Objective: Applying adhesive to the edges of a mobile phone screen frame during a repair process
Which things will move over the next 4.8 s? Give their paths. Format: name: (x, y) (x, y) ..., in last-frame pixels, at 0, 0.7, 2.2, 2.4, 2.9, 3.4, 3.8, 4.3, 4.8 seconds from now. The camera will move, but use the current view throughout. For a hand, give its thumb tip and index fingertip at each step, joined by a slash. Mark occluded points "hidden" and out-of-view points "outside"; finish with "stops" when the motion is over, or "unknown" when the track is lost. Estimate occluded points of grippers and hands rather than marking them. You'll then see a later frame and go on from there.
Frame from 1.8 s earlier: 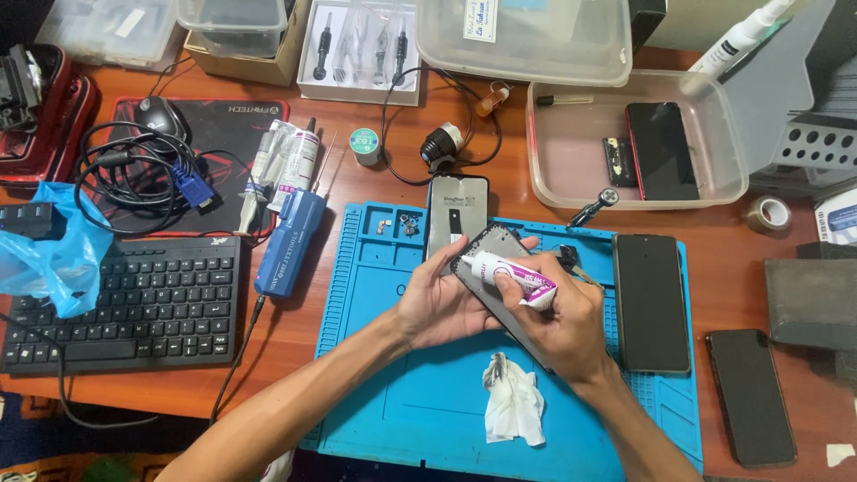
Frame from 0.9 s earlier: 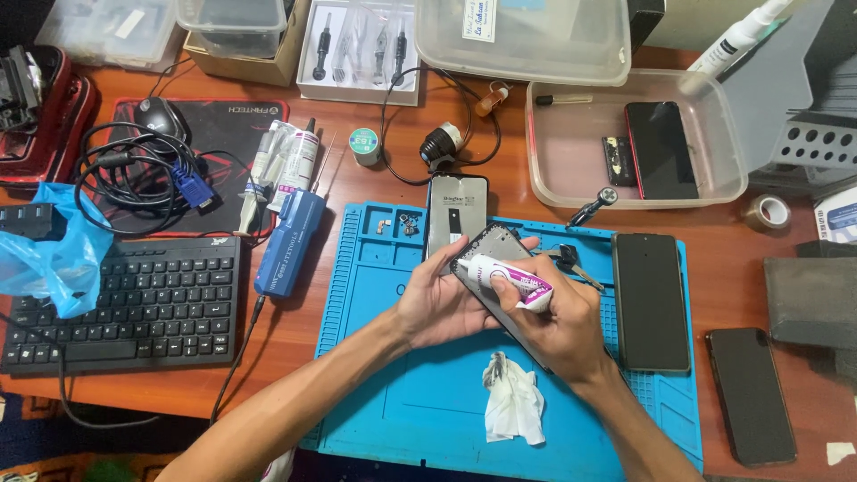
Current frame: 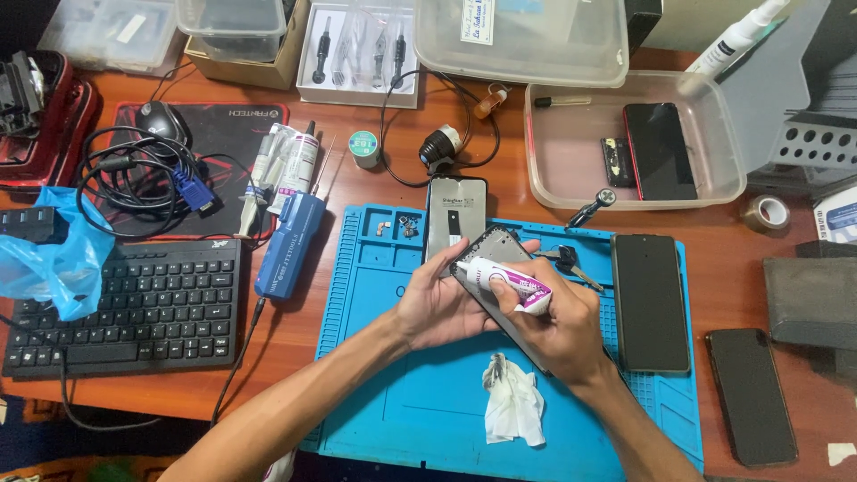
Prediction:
right hand: (497, 287)/(502, 273) (495, 290)/(500, 276) (494, 293)/(498, 281) (495, 294)/(498, 282) (495, 290)/(498, 280) (494, 291)/(499, 281) (495, 297)/(499, 288) (496, 297)/(500, 292) (496, 296)/(501, 294)

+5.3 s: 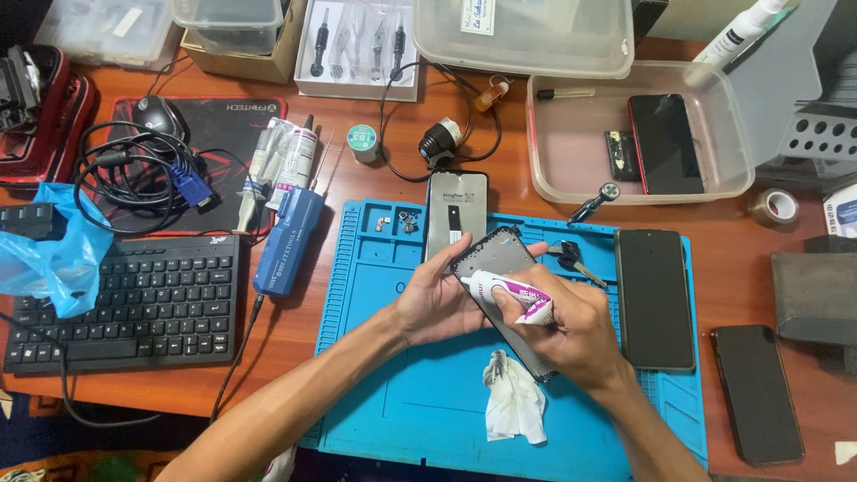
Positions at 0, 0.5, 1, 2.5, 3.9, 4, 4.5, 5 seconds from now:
white and magenta glue tube: (510, 293) (511, 296) (512, 300) (519, 304) (647, 219) (624, 234) (534, 263) (526, 266)
left hand: (466, 225)/(540, 253) (468, 224)/(539, 250) (465, 227)/(536, 249) (469, 226)/(539, 249) (457, 225)/(521, 228) (459, 226)/(521, 224) (461, 230)/(523, 235) (463, 234)/(522, 237)
right hand: (498, 294)/(501, 290) (501, 298)/(501, 297) (500, 303)/(500, 297) (505, 304)/(512, 304) (665, 224)/(620, 205) (620, 242)/(611, 229) (517, 264)/(529, 257) (512, 266)/(522, 258)

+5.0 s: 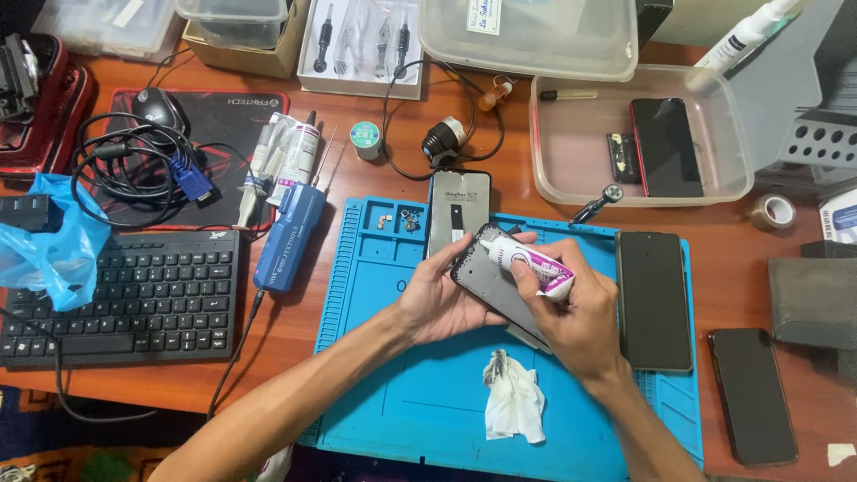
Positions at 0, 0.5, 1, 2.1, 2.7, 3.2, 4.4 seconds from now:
white and magenta glue tube: (530, 265) (528, 265) (526, 266) (524, 272) (522, 273) (524, 273) (517, 278)
right hand: (516, 265)/(526, 257) (515, 266)/(523, 258) (512, 267)/(522, 256) (511, 274)/(520, 264) (510, 277)/(517, 263) (511, 276)/(518, 263) (505, 282)/(511, 269)

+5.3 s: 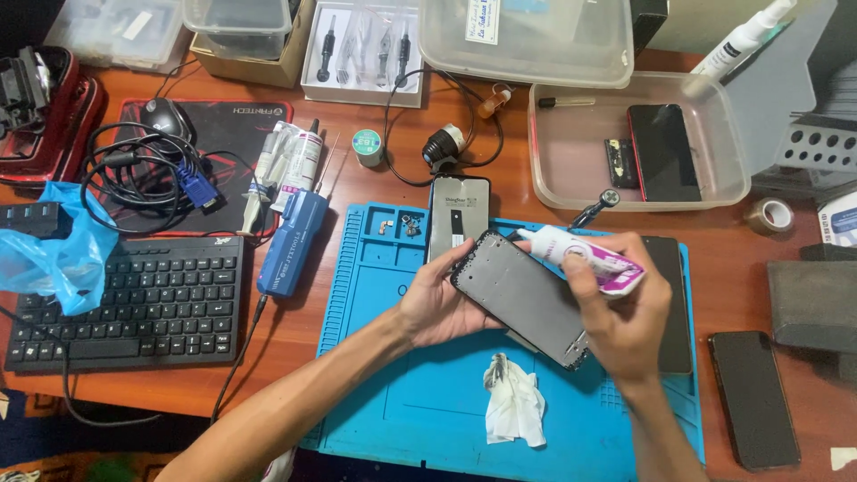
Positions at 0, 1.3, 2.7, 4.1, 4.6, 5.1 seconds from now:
white and magenta glue tube: (584, 260) (527, 271) (533, 265) (545, 263) stops
left hand: (466, 238)/(526, 247) (468, 246)/(521, 265) stops
right hand: (576, 254)/(578, 244) (510, 271)/(520, 261) (519, 268)/(527, 256) (531, 262)/(536, 253) stops

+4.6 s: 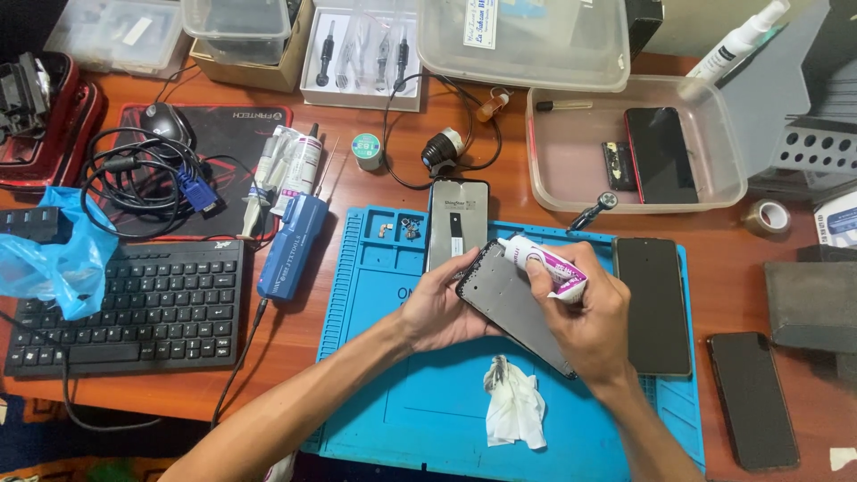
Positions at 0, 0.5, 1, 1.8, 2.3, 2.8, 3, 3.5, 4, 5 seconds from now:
gray phone frame with black edges: (526, 308) (526, 308) (527, 308) (511, 270) (479, 219) (467, 209) (475, 216) (473, 249) (492, 312) (490, 312)
white and magenta glue tube: (545, 266) (547, 266) (548, 267) (618, 249) (639, 244) (589, 251) (585, 249) (579, 241) (560, 273) (553, 271)
left hand: (469, 252)/(524, 274) (468, 252)/(522, 274) (468, 251)/(524, 274) (440, 215)/(505, 220) (382, 191)/(450, 175) (352, 186)/(435, 166) (352, 191)/(450, 167) (431, 209)/(481, 203) (488, 259)/(531, 261) (494, 259)/(538, 261)
right hand: (531, 264)/(535, 260) (534, 264)/(539, 260) (537, 266)/(542, 260) (622, 250)/(613, 244) (665, 244)/(637, 226) (609, 257)/(580, 233) (606, 255)/(577, 223) (581, 242)/(567, 218) (537, 271)/(558, 259) (540, 270)/(552, 256)

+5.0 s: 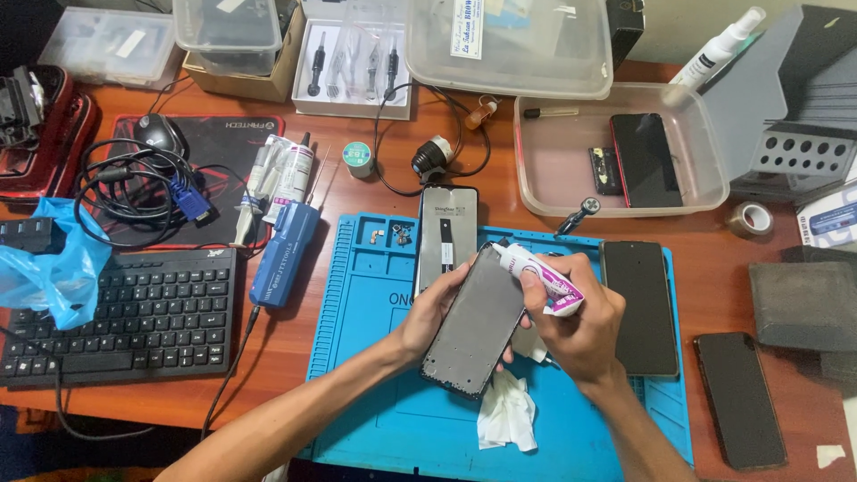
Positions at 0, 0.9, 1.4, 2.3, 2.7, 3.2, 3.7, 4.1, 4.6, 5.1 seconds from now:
white and magenta glue tube: (541, 277) (538, 281) (540, 283) (538, 285) (538, 287) (534, 289) (533, 289) (532, 292) (529, 297) (525, 299)
left hand: (482, 266)/(526, 268) (477, 274)/(519, 268) (478, 277)/(524, 277) (469, 274)/(507, 275) (471, 277)/(511, 278) (474, 281)/(515, 281) (463, 289)/(493, 280) stops
right hand: (528, 276)/(540, 263) (525, 282)/(538, 270) (526, 284)/(538, 269) (524, 289)/(535, 274) (524, 290)/(537, 273) (520, 293)/(535, 274) (518, 293)/(531, 277) (518, 297)/(529, 277) (515, 299)/(523, 282) (515, 305)/(525, 289)

